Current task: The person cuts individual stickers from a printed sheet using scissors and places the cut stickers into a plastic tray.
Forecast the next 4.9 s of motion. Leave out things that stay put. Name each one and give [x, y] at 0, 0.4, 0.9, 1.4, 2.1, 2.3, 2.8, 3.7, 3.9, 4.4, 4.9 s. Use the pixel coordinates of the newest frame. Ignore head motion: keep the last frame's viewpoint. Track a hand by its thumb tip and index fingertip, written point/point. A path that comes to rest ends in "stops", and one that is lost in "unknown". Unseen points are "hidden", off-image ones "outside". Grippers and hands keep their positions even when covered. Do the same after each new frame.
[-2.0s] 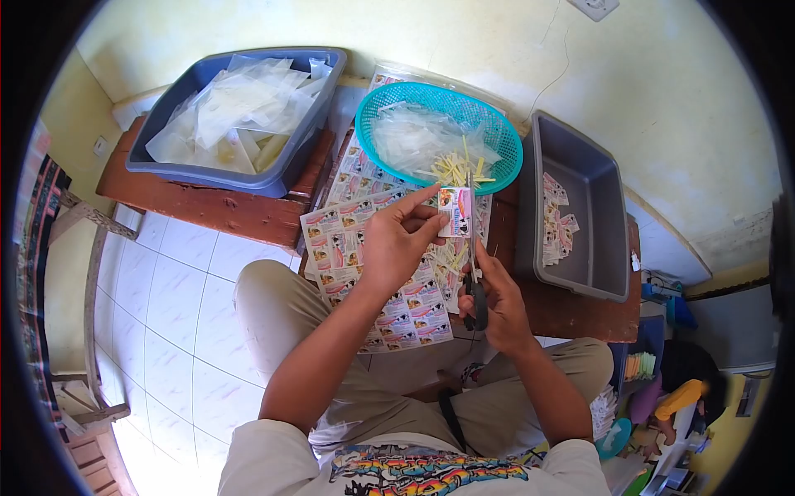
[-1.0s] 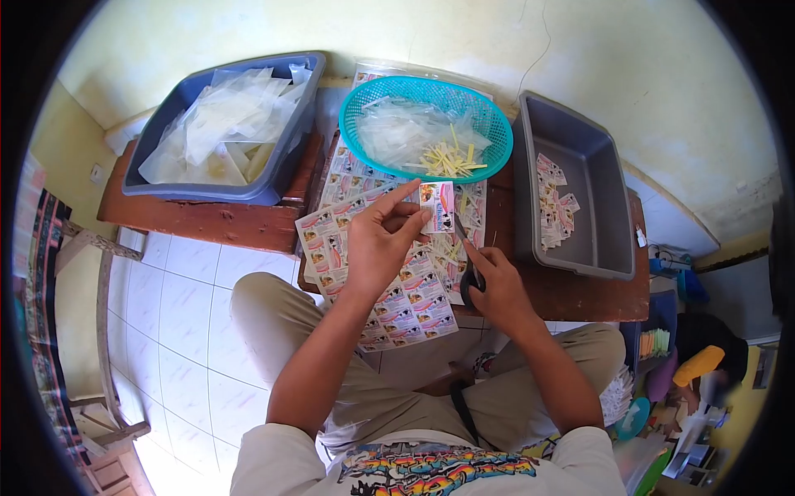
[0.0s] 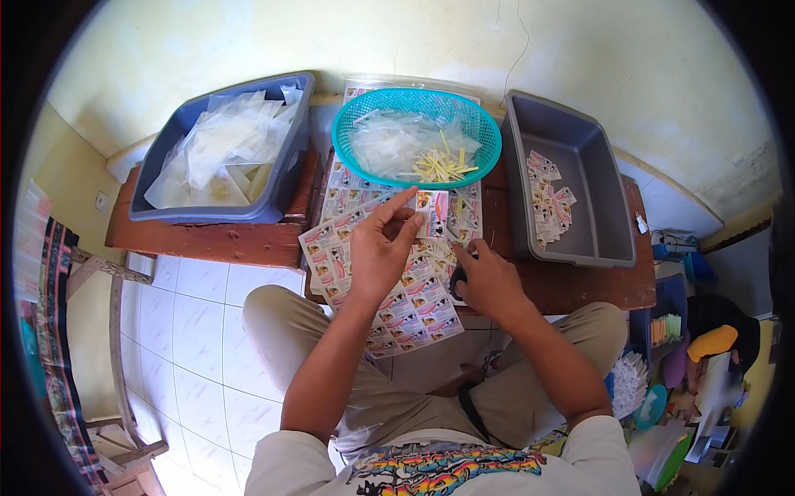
black-handled scissors: [458, 255] [464, 264] [464, 264] [464, 264] [464, 264] [463, 260] [461, 254] [473, 260] [475, 264] [467, 262] [466, 262]
small pink printed sticker: [431, 215] [441, 224] [445, 230] [449, 234] [434, 232] [429, 234] [439, 235] [432, 218] [431, 213] [436, 216] [439, 221]
left hand: [419, 218]/[413, 189] [425, 230]/[430, 200] [443, 244]/[446, 210] [440, 248]/[448, 219] [425, 250]/[433, 227] [421, 250]/[427, 228] [430, 252]/[436, 229] [424, 237]/[428, 215] [424, 233]/[428, 209] [429, 236]/[433, 213] [432, 241]/[437, 219]
right hand: [463, 283]/[458, 245] [466, 227]/[465, 205] [460, 234]/[460, 224] [461, 225]/[460, 220] [463, 247]/[465, 233] [465, 277]/[469, 249] [463, 283]/[466, 247] [468, 302]/[474, 248] [466, 307]/[473, 244] [463, 307]/[463, 241] [460, 303]/[464, 239]

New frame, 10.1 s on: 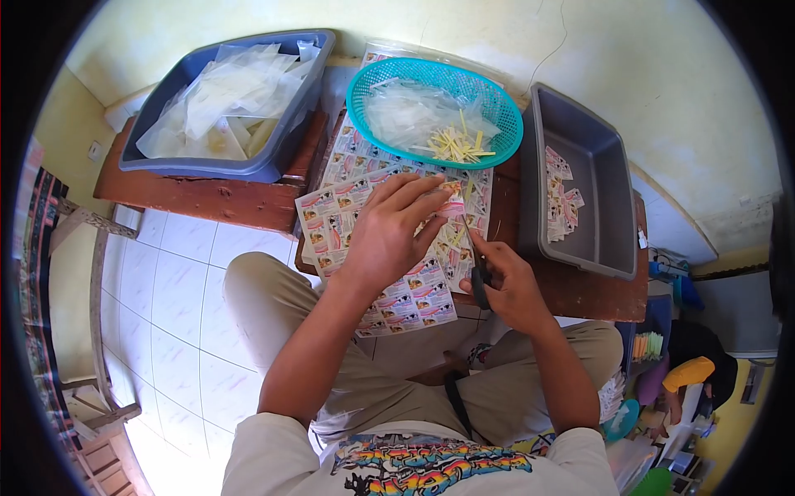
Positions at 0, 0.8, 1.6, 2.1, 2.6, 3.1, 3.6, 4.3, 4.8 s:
black-handled scissors: [476, 255] [465, 241] [460, 250] stops
small pink printed sticker: [448, 201] [447, 209] [452, 198] [493, 214] [525, 222] [543, 200] [586, 189] [585, 193] hidden
left hand: [442, 218]/[448, 191] [448, 224]/[452, 193] [456, 222]/[449, 191] [477, 226]/[476, 202] [514, 225]/[511, 202] [533, 186]/[526, 172] [578, 201]/[580, 173] [573, 205]/[586, 180] [568, 209]/[581, 175]
right hand: [463, 284]/[472, 229] [469, 267]/[463, 227] [471, 222]/[471, 205] [500, 208]/[496, 200] [531, 218]/[519, 199] [556, 208]/[547, 198] [597, 202]/[592, 191] stops

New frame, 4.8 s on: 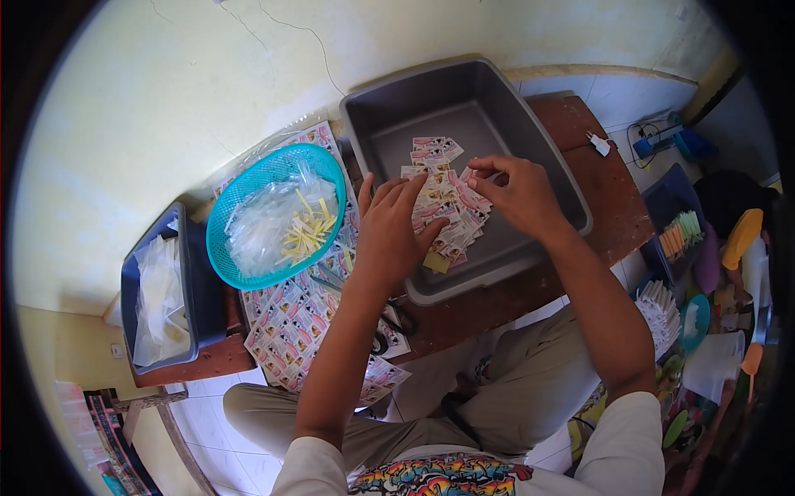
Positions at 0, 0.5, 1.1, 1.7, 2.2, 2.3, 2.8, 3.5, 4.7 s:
strip of printed stickers: hidden hidden hidden hidden hidden hidden hidden [312, 332] [297, 339]
left hand: [440, 220]/[426, 173] [425, 219]/[408, 185] [322, 315]/[301, 295] [303, 350]/[280, 326] [309, 347]/[285, 321] [310, 348]/[288, 322] [310, 347]/[292, 325] [308, 350]/[301, 334] [313, 358]/[287, 341]
right hand: [468, 182]/[471, 165] [460, 185]/[458, 160] [323, 297]/[308, 270] [309, 344]/[294, 325] [322, 328]/[305, 304] [322, 327]/[304, 302] [326, 329]/[307, 298] [325, 334]/[315, 310] [319, 322]/[312, 291]

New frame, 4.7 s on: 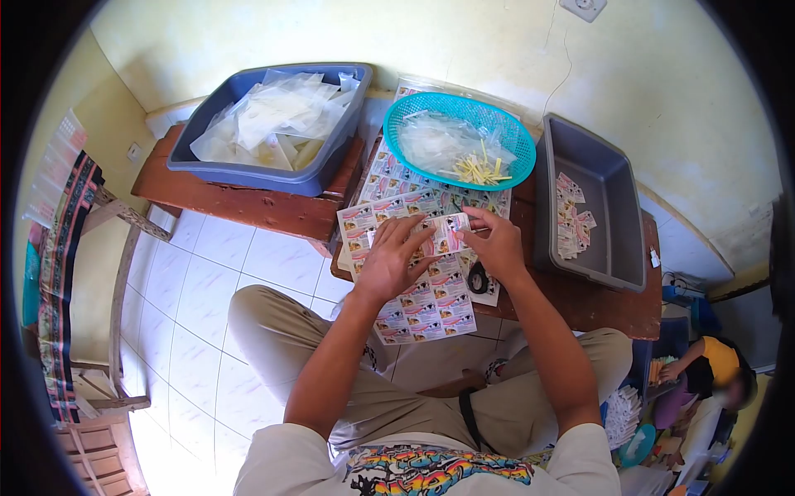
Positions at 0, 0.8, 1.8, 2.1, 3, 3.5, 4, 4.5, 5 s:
black-handled scissors: [476, 263] [481, 252] [493, 260] [490, 278] [476, 269] stops
strip of printed stickers: [429, 236] [430, 237] [424, 223] [426, 219] [441, 224] stops
left hand: [431, 260]/[433, 228] [432, 259]/[430, 235] [424, 247]/[422, 222] [426, 242]/[425, 216] [442, 249]/[443, 222] stops
right hand: [458, 234]/[466, 209] [484, 278]/[496, 245] [491, 294]/[499, 249] [476, 304]/[487, 256] [468, 295]/[472, 250] stops

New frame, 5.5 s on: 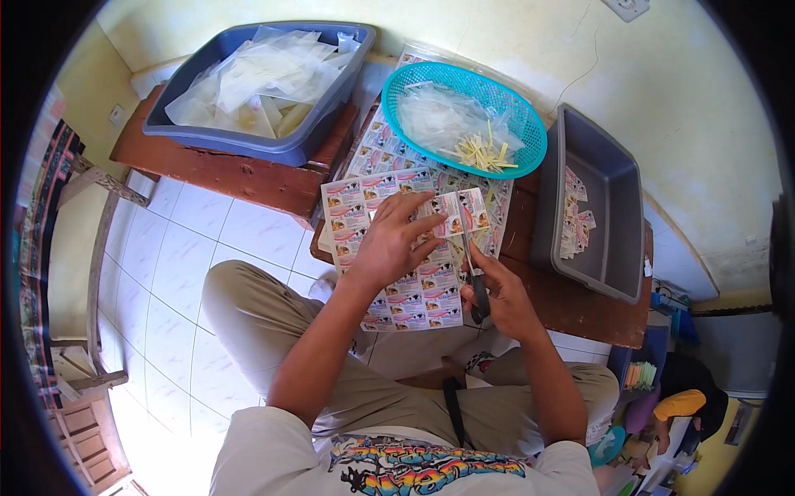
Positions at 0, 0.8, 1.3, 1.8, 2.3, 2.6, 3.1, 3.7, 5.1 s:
black-handled scissors: [472, 265] [471, 265] [471, 262] [471, 263] [472, 258] [472, 259] [469, 258] [471, 255] [444, 240]
strip of printed stickers: [435, 215] [433, 215] [434, 218] [435, 221] [436, 224] [436, 225] [434, 224] [427, 217] [422, 200]
right hand: [460, 292]/[468, 242] [460, 293]/[467, 243] [459, 289]/[468, 240] [459, 290]/[468, 240] [461, 288]/[469, 239] [460, 287]/[469, 238] [457, 288]/[467, 237] [454, 280]/[469, 236] [442, 277]/[452, 234]

